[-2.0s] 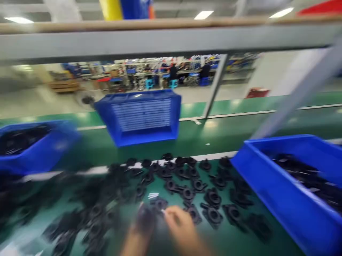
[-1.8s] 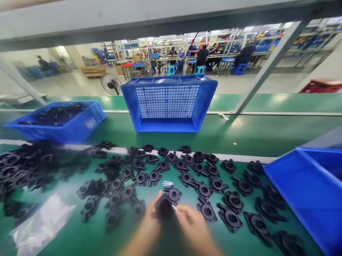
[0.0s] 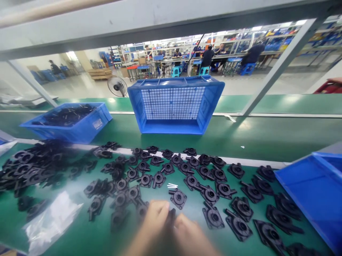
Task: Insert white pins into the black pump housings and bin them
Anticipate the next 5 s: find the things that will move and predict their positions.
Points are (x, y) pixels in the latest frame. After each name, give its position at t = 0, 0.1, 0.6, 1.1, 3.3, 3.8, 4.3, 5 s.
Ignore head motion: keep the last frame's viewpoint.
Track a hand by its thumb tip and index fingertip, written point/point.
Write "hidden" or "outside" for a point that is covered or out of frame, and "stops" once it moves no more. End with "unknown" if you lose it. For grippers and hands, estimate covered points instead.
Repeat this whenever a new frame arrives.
black pump housing: (171, 217) (171, 217) (172, 217) (178, 209) hidden hidden hidden hidden
black pump housing: (178, 198) (178, 198) (178, 198) (178, 198) hidden hidden hidden (179, 209)
left hand: (171, 201)/(161, 217) (172, 202)/(162, 219) (171, 205)/(167, 216) (180, 215)/(176, 200) unknown
right hand: (174, 231)/(174, 232) (173, 232)/(173, 233) (173, 228)/(175, 233) (184, 210)/(180, 207) outside outside outside (176, 188)/(176, 191)

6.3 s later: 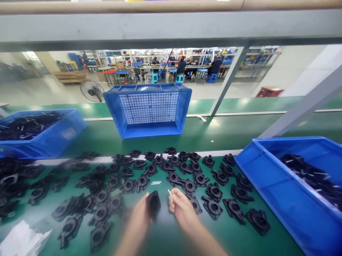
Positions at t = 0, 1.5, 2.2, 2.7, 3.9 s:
black pump housing: (153, 205) (165, 218) (165, 218) (165, 215) (157, 208)
white pin: (170, 193) (178, 186) (176, 187) (171, 193) (162, 213)
left hand: (150, 195)/(154, 200) outside outside (163, 220)/(164, 217) (155, 201)/(155, 211)
right hand: (172, 195)/(172, 196) (179, 189)/(178, 190) (178, 190)/(176, 191) (174, 195)/(172, 196) (165, 214)/(164, 210)

